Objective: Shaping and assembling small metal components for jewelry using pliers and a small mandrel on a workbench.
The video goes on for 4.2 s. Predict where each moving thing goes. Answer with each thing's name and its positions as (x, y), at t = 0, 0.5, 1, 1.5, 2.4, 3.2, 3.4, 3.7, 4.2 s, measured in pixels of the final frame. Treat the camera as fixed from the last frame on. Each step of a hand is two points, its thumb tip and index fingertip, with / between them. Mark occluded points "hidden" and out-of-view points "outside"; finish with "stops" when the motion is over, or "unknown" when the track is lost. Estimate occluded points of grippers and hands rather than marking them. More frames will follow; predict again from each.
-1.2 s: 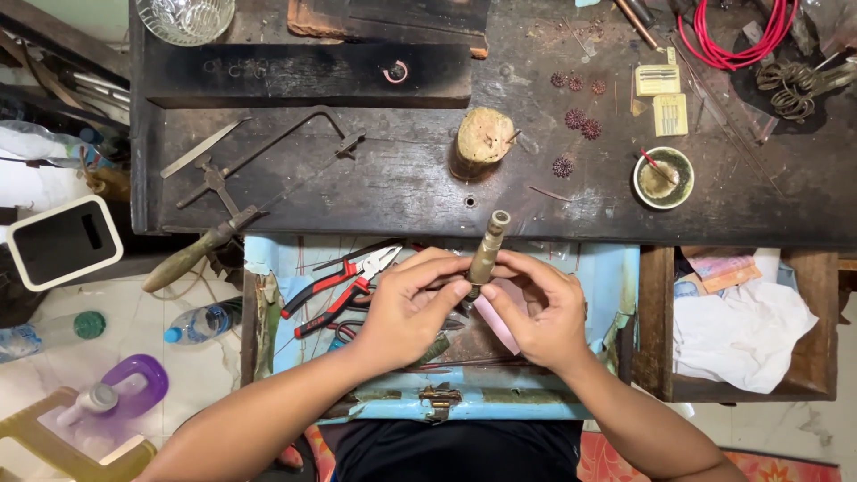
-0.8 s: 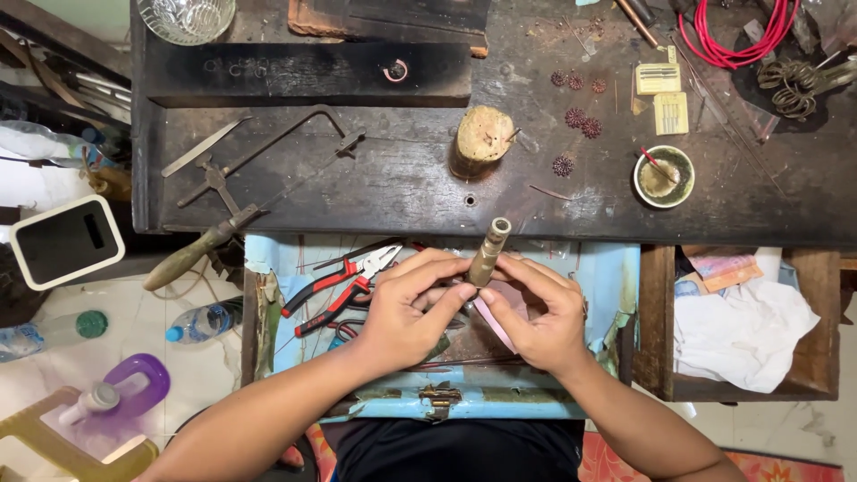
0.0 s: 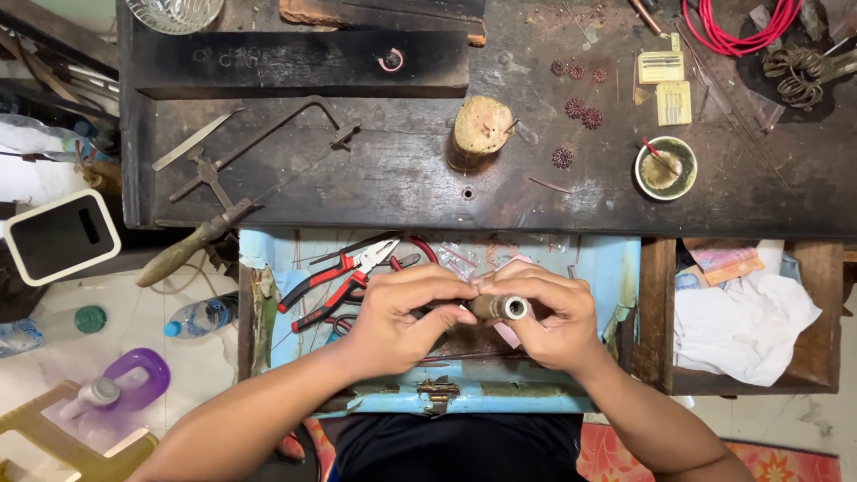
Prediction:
cylindrical metal handpiece used as a mandrel: (495, 308) (495, 314) (491, 340) (496, 324) (441, 229) (349, 162) stops
small curved copper wire: hidden hidden hidden hidden (483, 272) (504, 204) (501, 188) (501, 181) (504, 179)
red and black combination pliers: (340, 280) (340, 280) (340, 280) (340, 280) (340, 280) (340, 280) (347, 274) (415, 277) (453, 250)
left hand: (473, 309)/(478, 296) (469, 314)/(476, 300) (468, 334)/(474, 325) (462, 319)/(472, 303) (445, 272)/(422, 229) (355, 314)/(343, 259) (347, 306)/(342, 264) (426, 304)/(437, 294) (450, 278)/(468, 266)
right hand: (486, 300)/(485, 294) (492, 303)/(483, 296) (482, 318)/(482, 321) (485, 311)/(479, 298) (505, 281)/(529, 265) (526, 215)/(514, 198) (523, 200)/(512, 181) (521, 193)/(510, 176) (522, 190)/(513, 173)

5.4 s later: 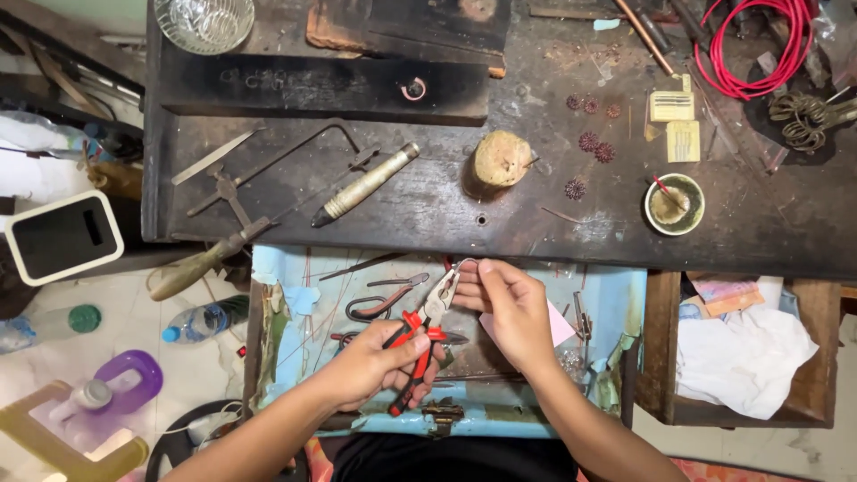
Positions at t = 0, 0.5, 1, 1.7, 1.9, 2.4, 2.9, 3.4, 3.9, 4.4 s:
left hand: (430, 337)/(438, 358) (427, 337)/(442, 354) (423, 332)/(436, 355) (430, 328)/(440, 355) (429, 328)/(441, 355) (429, 332)/(445, 357) (429, 331)/(448, 354) (430, 325)/(443, 352) (432, 325)/(446, 348) (431, 338)/(454, 349)

